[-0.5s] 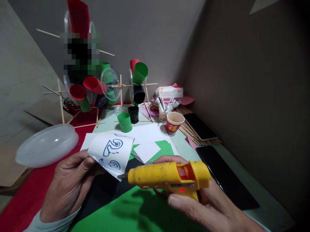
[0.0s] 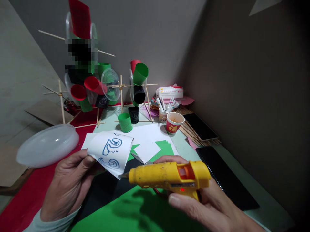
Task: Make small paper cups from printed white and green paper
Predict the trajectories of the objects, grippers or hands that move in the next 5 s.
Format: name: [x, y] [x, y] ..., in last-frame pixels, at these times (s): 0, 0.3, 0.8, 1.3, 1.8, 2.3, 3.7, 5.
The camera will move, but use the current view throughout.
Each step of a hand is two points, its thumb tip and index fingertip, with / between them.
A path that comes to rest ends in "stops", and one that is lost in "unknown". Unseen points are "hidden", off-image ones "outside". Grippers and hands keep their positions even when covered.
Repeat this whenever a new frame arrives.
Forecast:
white paper tube with blue print: hidden hidden [108, 149] [123, 155] [135, 161] [131, 163] [137, 164] [125, 159]
yellow hot glue gun: [172, 177] [172, 177] [176, 149] [168, 146] [165, 146] [159, 152] [166, 147] [167, 146]
right hand: [169, 197]/[157, 163] [173, 195]/[160, 167] [170, 153]/[162, 172] [147, 161]/[154, 154] [145, 162]/[153, 152] [140, 169]/[147, 159] [147, 161]/[154, 153] [155, 160]/[156, 141]

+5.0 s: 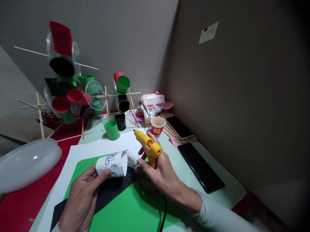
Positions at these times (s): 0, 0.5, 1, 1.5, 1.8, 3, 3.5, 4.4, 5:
white paper tube with blue print: [112, 164] [108, 161] [124, 167] [133, 158] [135, 161] [135, 163] [134, 166] [129, 167] [131, 168]
yellow hot glue gun: [150, 147] [150, 155] [151, 146] stops
left hand: [113, 165]/[109, 158] [106, 161]/[104, 154] [127, 174]/[122, 164] [116, 166]/[113, 163] [111, 161]/[113, 162] [115, 172]/[117, 168] [121, 178]/[122, 177] [132, 172]/[128, 166] [134, 176]/[126, 181]
right hand: [139, 160]/[140, 144] [155, 166]/[150, 150] [126, 168]/[142, 175] [136, 159]/[148, 165] [141, 152]/[150, 160] [140, 156]/[148, 167] [139, 159]/[144, 170] [136, 174]/[139, 183] [135, 163]/[139, 173]

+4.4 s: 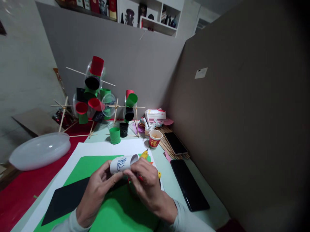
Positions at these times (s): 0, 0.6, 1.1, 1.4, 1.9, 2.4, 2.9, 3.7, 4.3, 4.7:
white paper tube with blue print: [124, 164] [125, 167] [132, 160] [125, 167] [120, 167] [118, 162] [121, 163] [110, 158] [125, 163] [131, 160]
left hand: [125, 168]/[122, 165] [126, 172]/[119, 177] [117, 161]/[113, 178] [127, 175]/[127, 171] [124, 172]/[123, 166] [119, 165]/[114, 171] [119, 171]/[120, 171] [117, 171]/[111, 171] unknown
right hand: [127, 169]/[128, 178] [129, 163]/[130, 172] [142, 150]/[144, 162] [128, 164]/[135, 176] [129, 165]/[126, 173] [140, 153]/[143, 165] [122, 171]/[134, 143] [122, 171]/[123, 165] [124, 174]/[136, 142] [131, 165]/[139, 140]

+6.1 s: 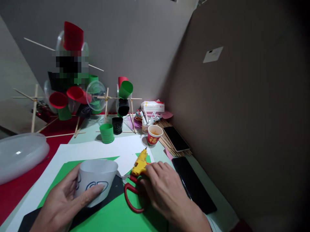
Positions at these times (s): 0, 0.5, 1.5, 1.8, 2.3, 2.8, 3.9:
white paper tube with blue print: [96, 182] [99, 180] [93, 187] [96, 194] [106, 200] [108, 202] [108, 202]
yellow hot glue gun: [141, 164] [148, 168] [147, 165] stops
red-handled scissors: [132, 189] [132, 189] [136, 176] [142, 179] [138, 200] stops
left hand: [106, 177]/[97, 165] [108, 174]/[101, 161] [100, 181]/[101, 173] [104, 195]/[102, 187] [117, 212]/[114, 187] [115, 211]/[114, 187] [117, 204]/[119, 191]
right hand: [143, 182]/[145, 181] [160, 172]/[161, 174] [137, 187]/[135, 174] [135, 220]/[133, 182] outside/[133, 197] outside/[135, 200] [140, 211]/[135, 204]

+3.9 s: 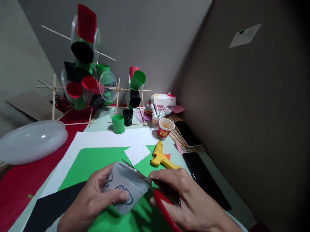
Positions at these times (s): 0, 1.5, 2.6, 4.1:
white paper tube with blue print: [125, 187] [110, 160] [126, 159] [127, 157]
red-handled scissors: [153, 187] [148, 165] [137, 172] [137, 172]
left hand: [134, 190]/[134, 178] [110, 152]/[113, 142] [107, 151]/[116, 150] [118, 163]/[120, 150]
right hand: [154, 199]/[148, 192] [149, 174]/[147, 164] [136, 159]/[138, 164] [135, 155]/[143, 162]

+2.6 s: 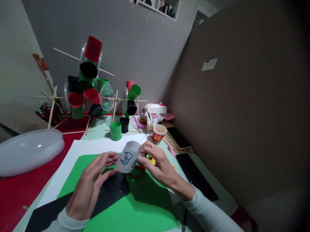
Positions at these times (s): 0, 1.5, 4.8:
left hand: [111, 151]/[118, 152] [120, 164]/[120, 153] [131, 171]/[132, 171]
right hand: [137, 157]/[139, 161] [135, 154]/[142, 160] [144, 161]/[146, 161]

